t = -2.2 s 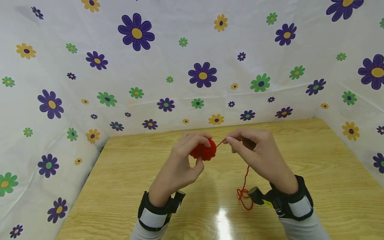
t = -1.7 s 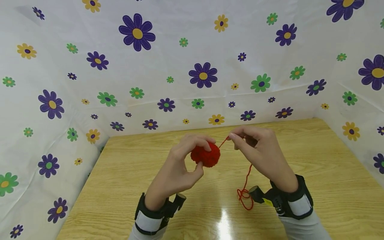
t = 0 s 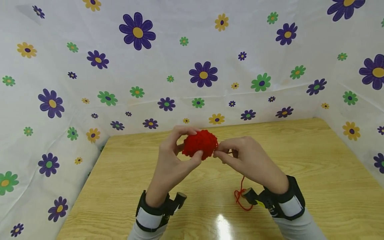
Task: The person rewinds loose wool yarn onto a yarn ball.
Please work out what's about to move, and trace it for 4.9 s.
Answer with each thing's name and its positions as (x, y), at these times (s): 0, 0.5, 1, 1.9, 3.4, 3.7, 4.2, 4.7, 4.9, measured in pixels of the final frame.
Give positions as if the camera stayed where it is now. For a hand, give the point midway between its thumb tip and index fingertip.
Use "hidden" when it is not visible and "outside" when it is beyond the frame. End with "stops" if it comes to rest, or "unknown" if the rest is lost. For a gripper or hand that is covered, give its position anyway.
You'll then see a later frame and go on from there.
red yarn ball: (200, 145) (200, 144) (202, 146) (215, 168) (203, 140) (204, 141) (210, 151) (213, 160) (214, 164)
left hand: (192, 142) (195, 141) (199, 144) (207, 165) (192, 140) (195, 141) (206, 150) (208, 158) (209, 162)
right hand: (208, 153) (209, 156) (208, 158) (214, 142) (205, 160) (207, 160) (216, 152) (223, 145) (224, 142)

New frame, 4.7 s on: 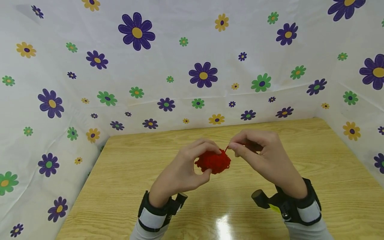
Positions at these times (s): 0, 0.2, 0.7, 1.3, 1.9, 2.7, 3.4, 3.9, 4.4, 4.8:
red yarn ball: (213, 161) (214, 165) (219, 173) (220, 168) (212, 148) (204, 142) (205, 143) (208, 152) (216, 170) (219, 175)
left hand: (207, 159) (209, 163) (210, 169) (207, 166) (197, 150) (193, 143) (195, 144) (200, 151) (206, 166) (207, 170)
right hand: (223, 146) (224, 143) (223, 139) (218, 143) (215, 151) (207, 161) (207, 167) (210, 168) (215, 155) (219, 147)

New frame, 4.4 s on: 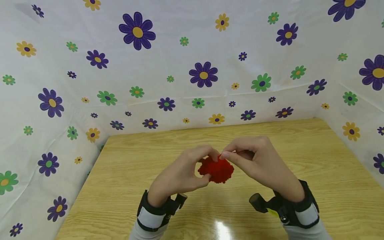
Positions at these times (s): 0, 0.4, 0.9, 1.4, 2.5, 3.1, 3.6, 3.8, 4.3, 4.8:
red yarn ball: (216, 169) (220, 174) (219, 167) (214, 156) (202, 138) (206, 148) (208, 155) (210, 159) (217, 173) (221, 173)
left hand: (206, 165) (207, 170) (204, 164) (198, 155) (192, 141) (197, 150) (201, 155) (202, 158) (206, 168) (208, 168)
right hand: (216, 155) (219, 146) (217, 148) (216, 150) (209, 162) (209, 164) (213, 157) (214, 155) (220, 145) (222, 139)

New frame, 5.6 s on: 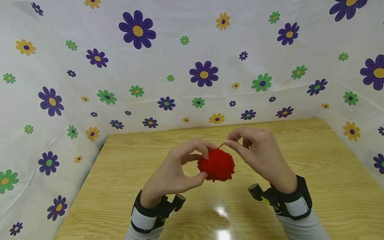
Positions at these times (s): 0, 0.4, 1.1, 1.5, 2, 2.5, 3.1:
red yarn ball: (216, 165) (213, 154) (212, 147) (209, 141) (214, 140) (216, 142) (218, 160)
left hand: (201, 163) (197, 153) (195, 146) (194, 142) (200, 146) (200, 149) (189, 142)
right hand: (219, 142) (216, 145) (217, 144) (212, 143) (207, 145) (211, 145) (213, 161)

